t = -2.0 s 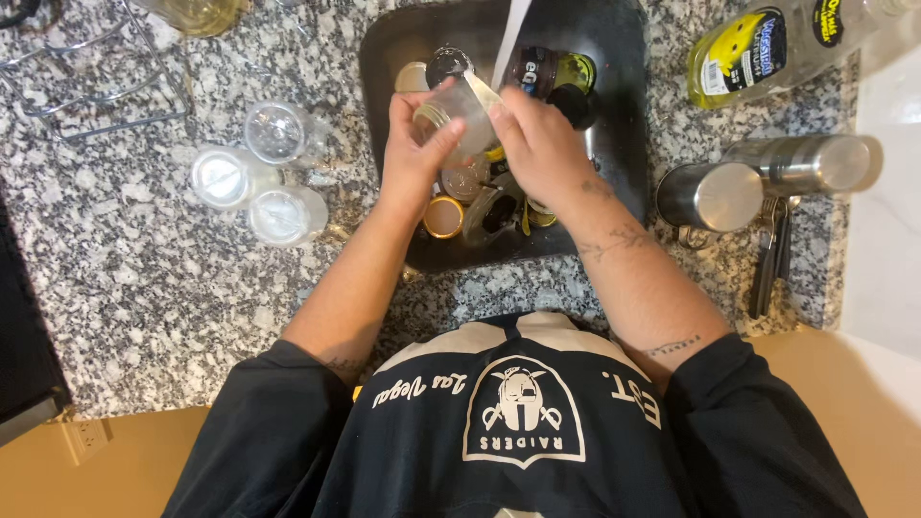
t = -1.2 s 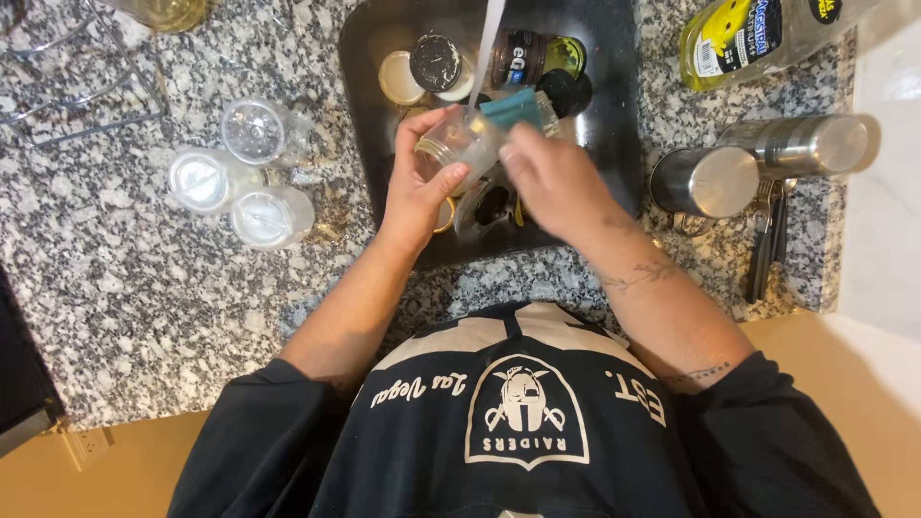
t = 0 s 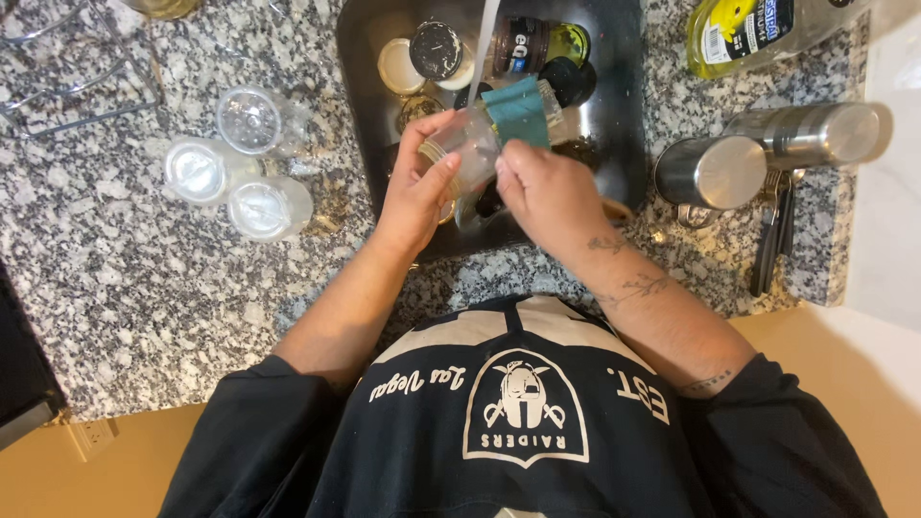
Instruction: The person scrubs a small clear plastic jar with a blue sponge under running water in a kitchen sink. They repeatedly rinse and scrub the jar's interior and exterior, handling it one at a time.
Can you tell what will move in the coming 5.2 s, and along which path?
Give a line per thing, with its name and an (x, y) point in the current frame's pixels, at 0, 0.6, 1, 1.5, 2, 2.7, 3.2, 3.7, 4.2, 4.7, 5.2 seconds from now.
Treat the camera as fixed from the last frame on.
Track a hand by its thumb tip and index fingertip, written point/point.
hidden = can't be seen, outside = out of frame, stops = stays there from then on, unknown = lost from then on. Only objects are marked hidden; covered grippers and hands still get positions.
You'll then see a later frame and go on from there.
small clear jar: (460, 150) (458, 153) (455, 166) (454, 170) (461, 167) (459, 169) (456, 162) (464, 103) (470, 117) (473, 182) (467, 192)
knife with wooden handle: (497, 155) (498, 152) (482, 171) (481, 180) (490, 149) (479, 169) (475, 171) (490, 170) (505, 169) (521, 168) (518, 221)
left hand: (455, 155)/(448, 113) (450, 159)/(436, 117) (437, 151)/(448, 129) (437, 139)/(457, 132) (432, 138)/(454, 126) (441, 144)/(455, 130) (436, 142)/(443, 124) (449, 95)/(441, 81) (440, 85)/(454, 94) (455, 139)/(464, 145) (446, 152)/(468, 155)
right hand: (495, 167)/(507, 185) (499, 159)/(518, 172) (485, 177)/(498, 194) (484, 183)/(500, 204) (492, 160)/(516, 171) (480, 174)/(505, 187) (481, 176)/(492, 196) outside outside (530, 178)/(517, 159) (534, 226)/(511, 207)

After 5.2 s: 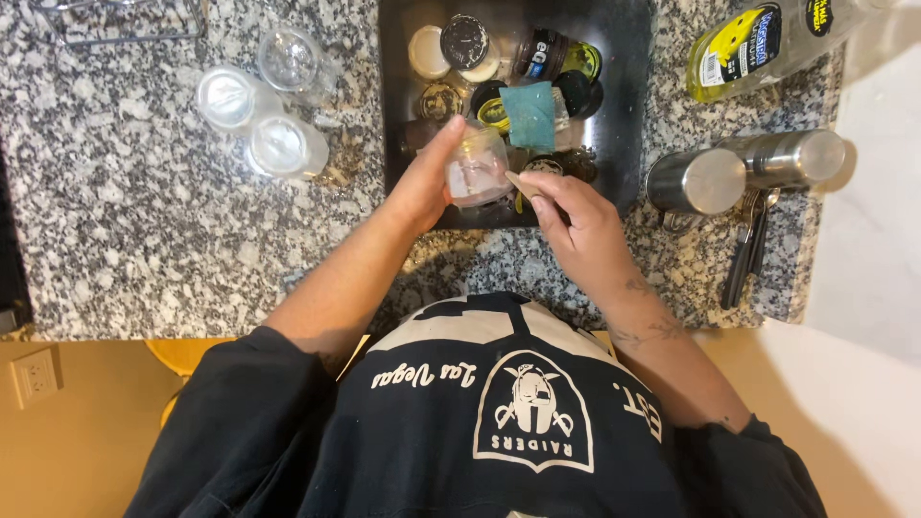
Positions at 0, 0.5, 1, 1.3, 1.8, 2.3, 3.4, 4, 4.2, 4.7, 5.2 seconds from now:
small clear jar: (476, 167) (485, 168) (482, 182) (485, 184) (476, 176) (470, 181) (489, 161) (488, 155) stops
knife with wooden handle: (524, 187) (520, 179) (524, 185) (520, 187) (512, 188) (504, 200) (538, 164) (531, 164) (532, 175) (530, 156) (528, 150)
left hand: (465, 122)/(482, 135) (485, 125)/(489, 120) (457, 139)/(484, 149) (466, 139)/(489, 148) (445, 133)/(476, 142) (458, 127)/(479, 144) (471, 152)/(476, 120) (472, 145)/(471, 120) (470, 145)/(467, 122) (460, 144)/(459, 125) (466, 144)/(453, 131)
right hand: (537, 194)/(520, 172) (545, 191)/(524, 176) (543, 196)/(523, 186) (543, 198)/(522, 188) (536, 195)/(511, 188) (516, 198)/(500, 197) (550, 160)/(559, 176) (532, 162)/(543, 176) (523, 164)/(533, 179) (540, 150)/(543, 166) (529, 162)/(534, 181)

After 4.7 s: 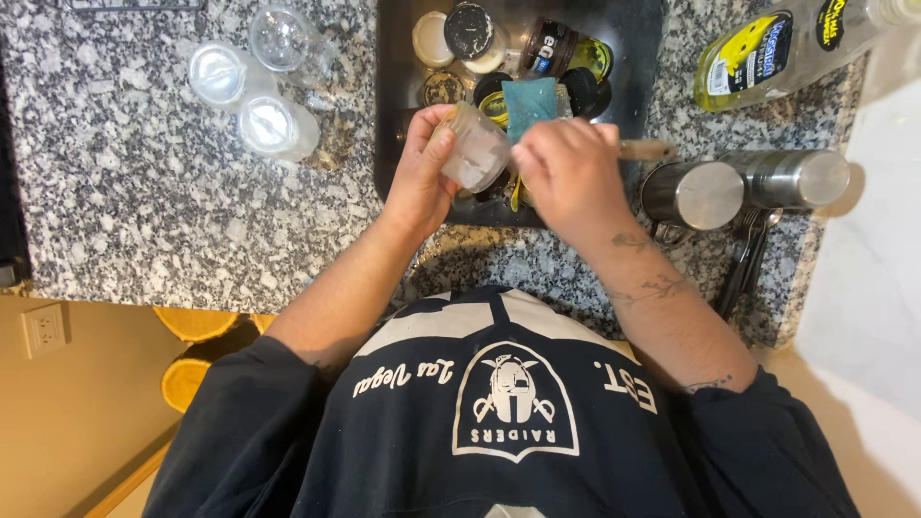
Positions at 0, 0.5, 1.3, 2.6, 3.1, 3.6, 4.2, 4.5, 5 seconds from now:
knife with wooden handle: (515, 152) (515, 145) (539, 152) (519, 127) (548, 126) (561, 128) (529, 142) (524, 129) (520, 118)
left hand: (450, 133)/(453, 114) (457, 134)/(448, 120) (475, 157)/(468, 114) (481, 165)/(455, 100) (449, 133)/(455, 108) (435, 124)/(490, 127) (460, 145)/(485, 108) (459, 148)/(477, 111) (459, 139)/(491, 118)
right hand: (525, 147)/(528, 164) (514, 158)/(519, 178) (547, 159)/(536, 172) (521, 144)/(520, 166) (550, 137)/(552, 124) (554, 159)/(553, 164) (490, 192)/(531, 155) (476, 199)/(536, 138) (522, 131)/(528, 132)

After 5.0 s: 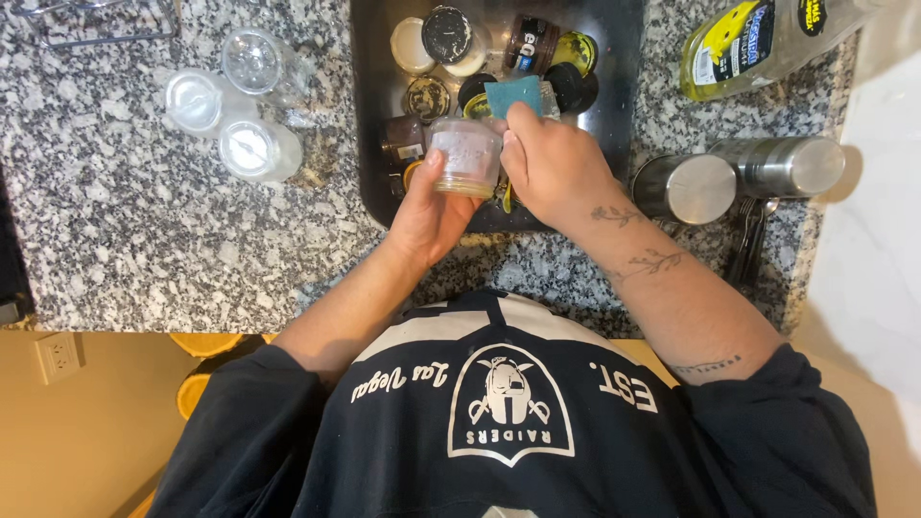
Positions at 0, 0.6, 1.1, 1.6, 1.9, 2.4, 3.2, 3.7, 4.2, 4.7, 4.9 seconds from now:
knife with wooden handle: (499, 125) (492, 152) (486, 169) (482, 175) (483, 168) (480, 163) (495, 137) (478, 165) (478, 163) (484, 156) (475, 177)
left hand: (440, 150)/(472, 126) (432, 154)/(466, 143) (428, 149)/(462, 143) (430, 150)/(460, 146) (429, 149)/(459, 145) (427, 152)/(455, 155) (434, 149)/(464, 150) (427, 159)/(455, 155) (443, 155)/(456, 141) stops
right hand: (502, 139)/(509, 138) (491, 159)/(507, 160) (487, 184)/(502, 181) (485, 186)/(495, 187) (487, 180)/(493, 178) (489, 177)/(483, 172) (504, 147)/(504, 142) (492, 174)/(483, 164) (479, 180)/(482, 173) (486, 167)/(493, 166) (477, 191)/(482, 189)

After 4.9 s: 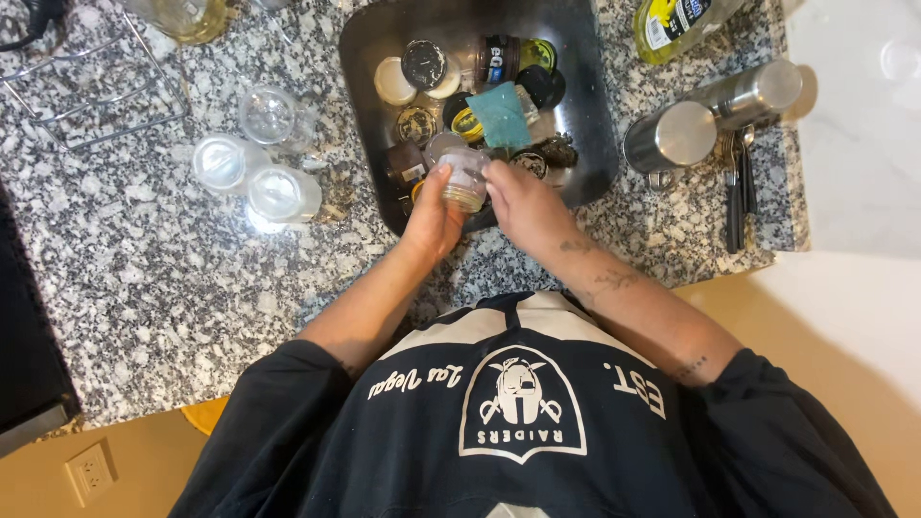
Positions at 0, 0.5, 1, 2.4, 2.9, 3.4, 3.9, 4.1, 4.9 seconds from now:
knife with wooden handle: (482, 174) (490, 163) (490, 155) (481, 174) (488, 169) (491, 169) (492, 165) stops
left hand: (448, 164)/(453, 155) (445, 160)/(459, 155) (442, 160)/(466, 160) (444, 162)/(465, 165) stops

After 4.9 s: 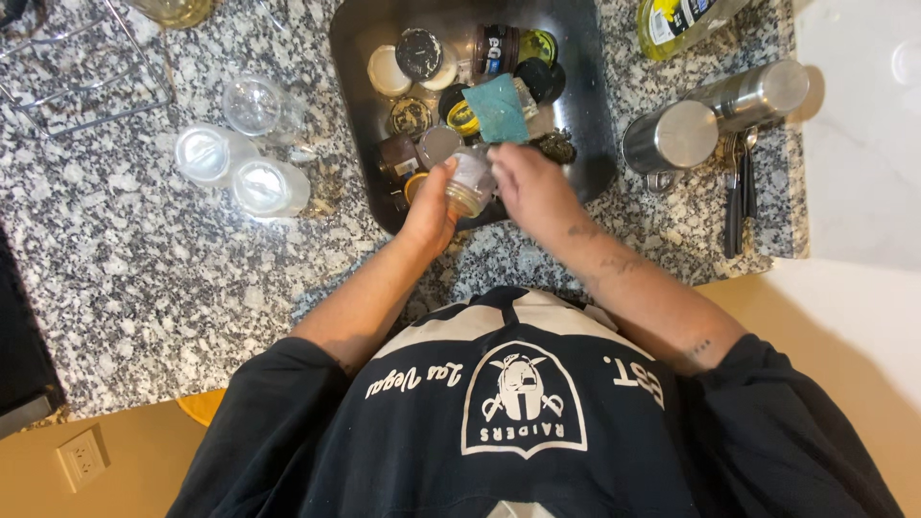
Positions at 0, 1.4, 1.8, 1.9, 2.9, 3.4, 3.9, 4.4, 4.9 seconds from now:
small clear jar: (471, 181) (470, 184) (470, 186) (468, 185) (460, 171) (441, 117) (454, 58) (458, 44) (459, 51)
knife with wooden handle: (486, 157) (481, 178) (486, 178) (479, 183) (489, 176) hidden hidden hidden hidden
left hand: (453, 161)/(466, 166) (458, 164)/(466, 158) (458, 166)/(465, 158) (458, 164)/(465, 158) (432, 149)/(453, 151) (412, 97)/(438, 84) (416, 33)/(460, 35) (418, 16)/(466, 23) (426, 29)/(457, 30)
right hand: (488, 179)/(490, 183) (490, 189)/(487, 189) (492, 192)/(485, 191) (491, 192)/(484, 190) (492, 182)/(495, 183) outside outside outside outside

